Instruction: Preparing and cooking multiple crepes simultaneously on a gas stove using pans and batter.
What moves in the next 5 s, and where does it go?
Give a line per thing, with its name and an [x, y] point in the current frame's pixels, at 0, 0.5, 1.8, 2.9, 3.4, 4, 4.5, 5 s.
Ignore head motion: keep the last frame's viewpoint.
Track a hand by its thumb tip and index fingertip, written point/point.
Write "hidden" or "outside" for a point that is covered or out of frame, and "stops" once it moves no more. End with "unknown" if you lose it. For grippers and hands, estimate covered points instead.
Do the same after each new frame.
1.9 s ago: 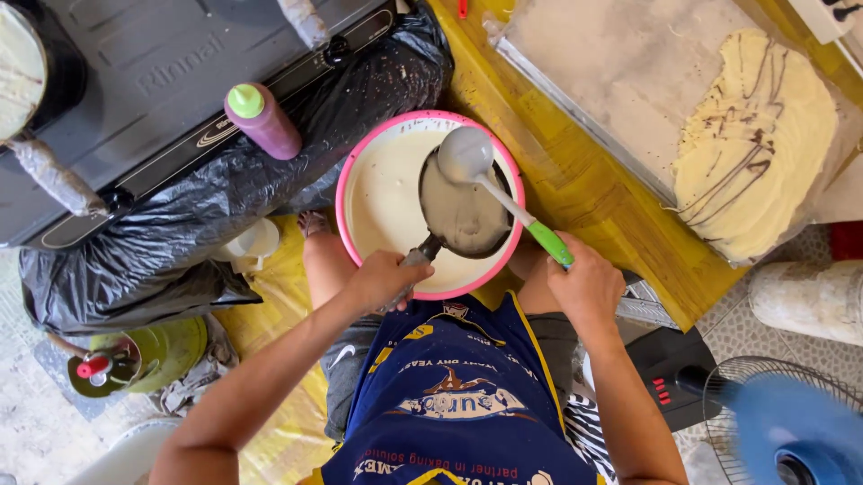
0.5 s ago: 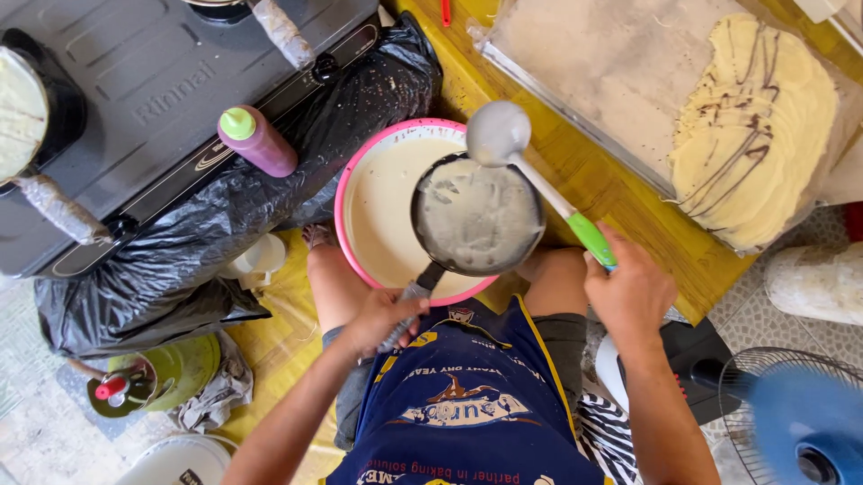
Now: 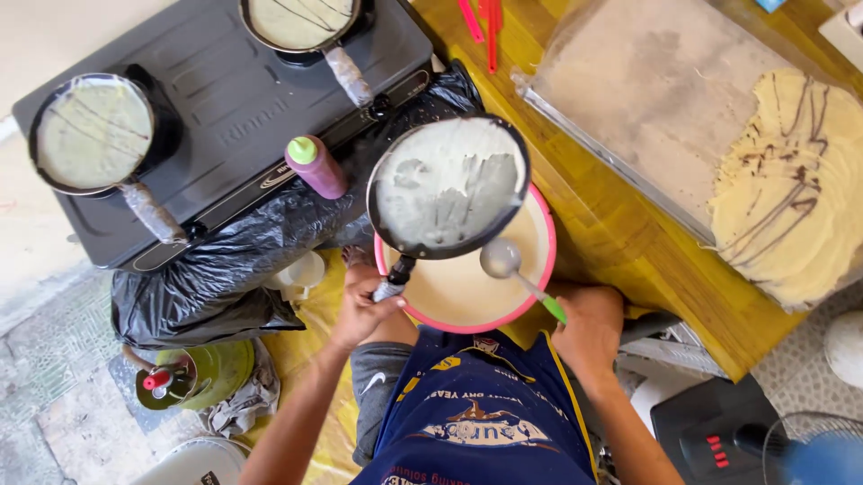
small black frying pan with wrapped handle: [448, 187] [441, 200] [306, 14] stops
small black frying pan with wrapped handle: [301, 16] [301, 16] outside outside [278, 146] [286, 235] [491, 254] [348, 198]
ladle with green handle: [526, 282] [515, 304] [531, 313] stops
purple squeeze bottle with green cap: [316, 167] [316, 167] [316, 167] [316, 167] [346, 179] [383, 194] [573, 314] [477, 173]
left hand: [411, 300]/[393, 305] [441, 319]/[432, 316] [343, 67]/[357, 84] [507, 247]/[511, 256] [400, 269]/[388, 262] [334, 342]/[336, 358] [470, 340]/[460, 357] [370, 326]/[370, 340]
right hand: [561, 324]/[560, 299] [538, 328]/[533, 308] [622, 148]/[593, 149] [839, 164]/outside [411, 234]/[400, 213] [362, 223]/[383, 165] [531, 323]/[555, 279] [445, 196]/[472, 145]

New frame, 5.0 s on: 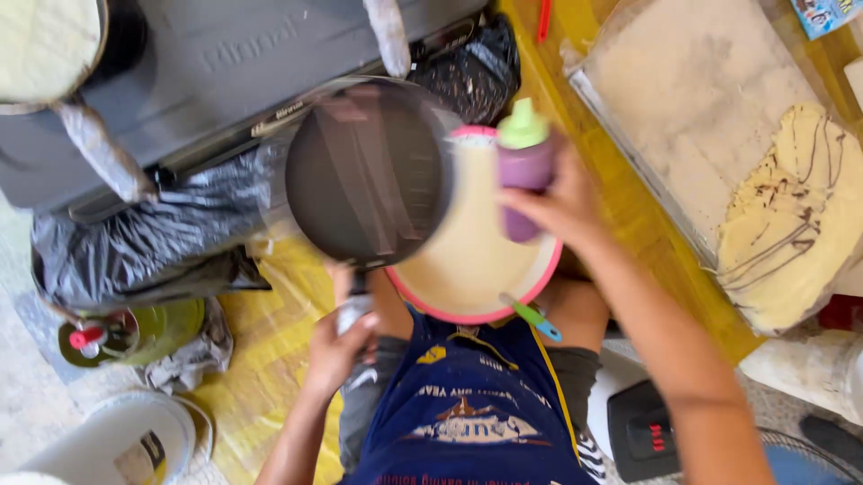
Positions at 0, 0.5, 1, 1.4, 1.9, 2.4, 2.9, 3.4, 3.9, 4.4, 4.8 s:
small black frying pan with wrapped handle: [364, 172] [447, 196] [521, 217] [588, 235] [647, 484] [652, 481] outside [476, 186] [390, 228] [440, 243] [456, 216]
ladle with green handle: [529, 315] [529, 315] [529, 315] [529, 315] [529, 315] [529, 315] [529, 315] [529, 315] [529, 315] [522, 271] [585, 262]
purple squeeze bottle with green cap: [525, 172] [341, 116] stops
red spatula: [545, 19] [545, 19] outside [674, 319] outside outside [616, 388] [601, 178] [557, 41] stops
right hand: [492, 197]/[529, 141] [450, 109]/[449, 78] [544, 33]/[554, 16] [647, 349]/[665, 338] outside outside outside [597, 224]/[606, 200] [553, 94]/[554, 68] [537, 282]/[536, 278] [643, 298]/[645, 285]

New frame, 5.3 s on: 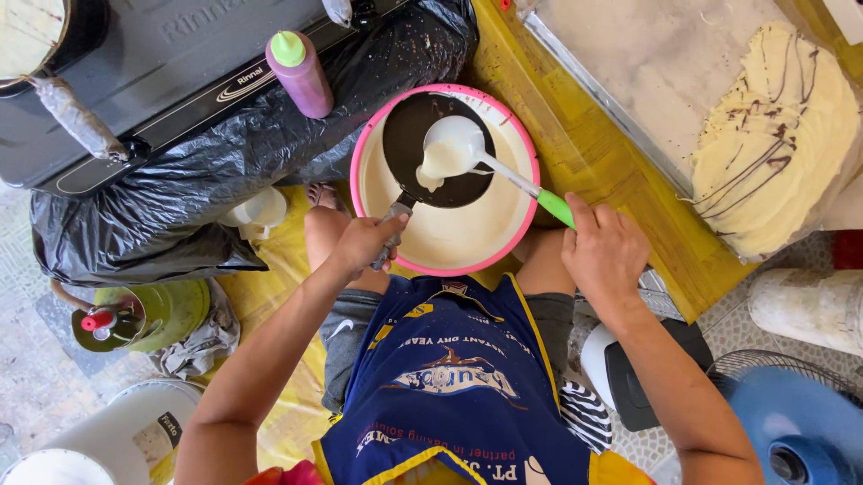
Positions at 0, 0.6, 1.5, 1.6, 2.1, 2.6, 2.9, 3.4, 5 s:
small black frying pan with wrapped handle: [437, 150] [434, 125] [497, 177] [506, 167] [468, 160] [459, 155] [442, 153] [423, 144] hidden
small black frying pan with wrapped handle: [27, 36] [27, 36] [27, 36] [27, 36] [27, 36] [27, 36] [27, 36] [27, 36] outside
ladle with green handle: [502, 170] [507, 119] [528, 171] [552, 161] [579, 182] [509, 237] [501, 242] hidden [526, 251]
left hand: [406, 218]/[396, 241] [425, 236]/[434, 251] [446, 239]/[429, 255] [443, 246]/[428, 259] [417, 244]/[394, 253] [382, 230]/[354, 223] [375, 219]/[359, 219] [416, 233]/[404, 250] unknown
right hand: [578, 228]/[571, 197] [596, 197]/[584, 167] [580, 239]/[587, 208] [594, 238]/[605, 207] [611, 252]/[622, 226] [536, 268]/[530, 251] [523, 264]/[515, 248] [244, 167]/[256, 165] [788, 167]/[845, 144]

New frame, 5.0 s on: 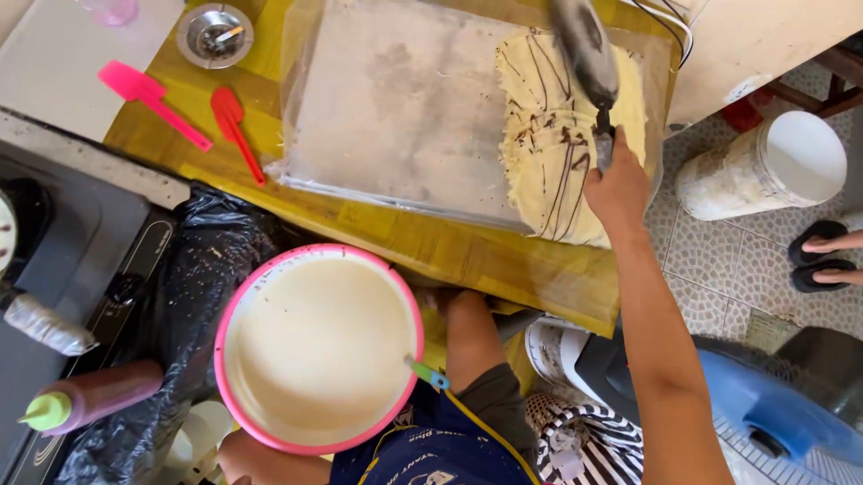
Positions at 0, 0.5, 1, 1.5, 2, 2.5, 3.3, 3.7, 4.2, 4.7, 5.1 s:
small black frying pan with wrapped handle: [584, 47] [542, 20] [24, 387] outside [330, 373] [316, 367] outside [275, 384] [279, 346] [254, 354] [252, 346]
ladle with green handle: [426, 373] [426, 373] [426, 373] [426, 373] [426, 373] [426, 373] [412, 362] [406, 357] [399, 340] [302, 387] [263, 377]
purple squeeze bottle with green cap: [94, 396] [94, 396] [97, 392] [100, 387] [352, 376] [392, 437] [89, 410] stops
right hand: [590, 174]/[620, 131] [582, 136]/[603, 78] [228, 448]/[249, 465] [92, 414]/[112, 347] [364, 400]/[353, 342] [378, 461]/[388, 393] [181, 420]/[174, 352] [429, 347]/[433, 346] [461, 335]/[465, 317] [413, 377]/[383, 363] [388, 367]/[353, 359]

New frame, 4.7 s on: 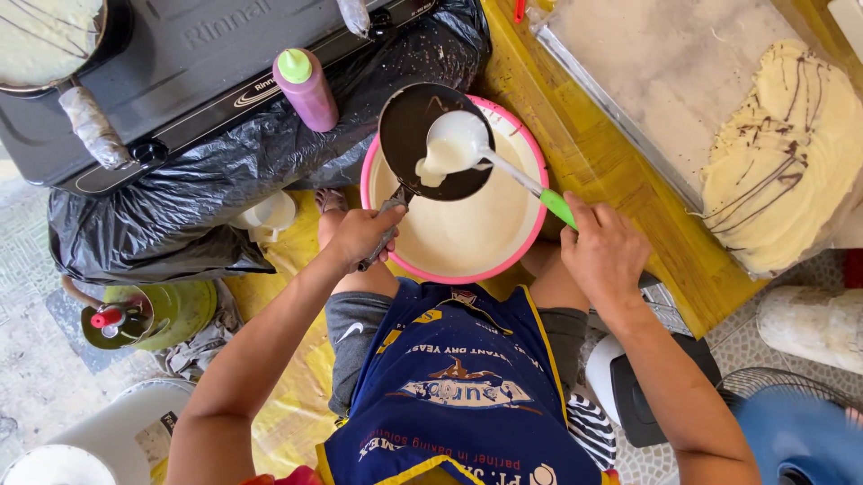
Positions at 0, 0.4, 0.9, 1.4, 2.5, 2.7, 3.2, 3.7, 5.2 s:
small black frying pan with wrapped handle: [353, 15] [353, 15] [353, 15] [353, 15] [353, 15] [353, 15] [353, 15] outside outside
small black frying pan with wrapped handle: [434, 141] [435, 133] [475, 113] [522, 165] [546, 154] [531, 148] [453, 93] [417, 40] outside
ladle with green handle: [507, 167] [519, 123] [507, 163] [541, 172] [527, 233] [523, 245] [540, 261] stops
left hand: [401, 208]/[395, 233] [407, 229]/[418, 253] [442, 199]/[445, 228] [441, 242]/[426, 257] [386, 238]/[372, 235] [398, 232]/[378, 234] [393, 226]/[377, 217] [425, 202]/[421, 220] [453, 192]/[474, 217]
right hand: [577, 227]/[570, 197] [584, 197]/[581, 163] [575, 232]/[567, 205] [578, 236]/[588, 208] [554, 269]/[549, 250] [548, 270]/[538, 255] [548, 198]/[551, 212] outside [836, 177]/outside

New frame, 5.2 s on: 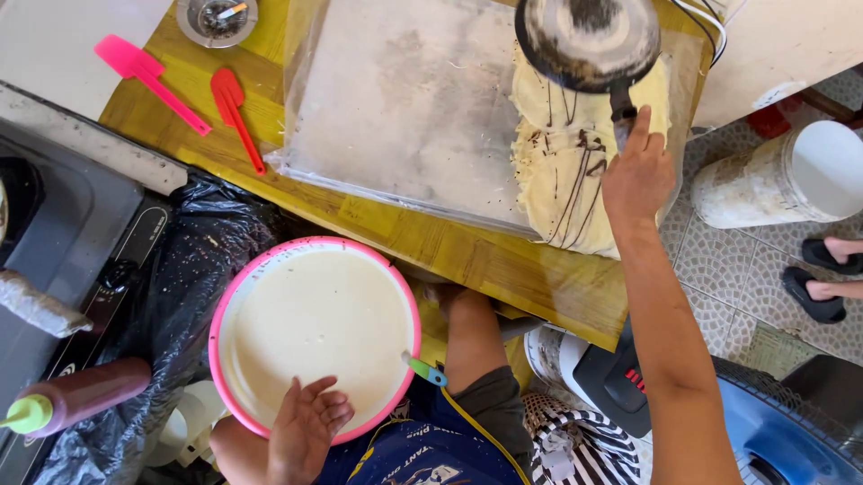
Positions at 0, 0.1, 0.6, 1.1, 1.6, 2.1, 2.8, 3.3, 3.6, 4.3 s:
small black frying pan with wrapped handle: [588, 36] [563, 30] outside outside [328, 405] [306, 398] outside [238, 408] [249, 383] [228, 371]
ladle with green handle: [423, 369] [423, 369] [423, 369] [423, 369] [423, 369] [423, 369] [411, 358] [402, 350] [385, 326] [279, 393]
purple squeeze bottle with green cap: [81, 396] [81, 396] [90, 401] [101, 406] [348, 382] [399, 434] [70, 410] [63, 412] stops
left hand: [295, 381]/[335, 382] [346, 378]/[355, 360] outside outside outside outside outside outside [278, 476]/outside [253, 440]/[268, 455]
right hand: [628, 155]/[649, 108] [585, 162]/[615, 108] [230, 448]/[215, 479] [94, 429]/[98, 363] [375, 408]/[363, 350] [378, 449]/[400, 376] [114, 437]/[84, 354] [422, 343]/[430, 340] [439, 315]/[440, 308] [396, 380]/[367, 372]

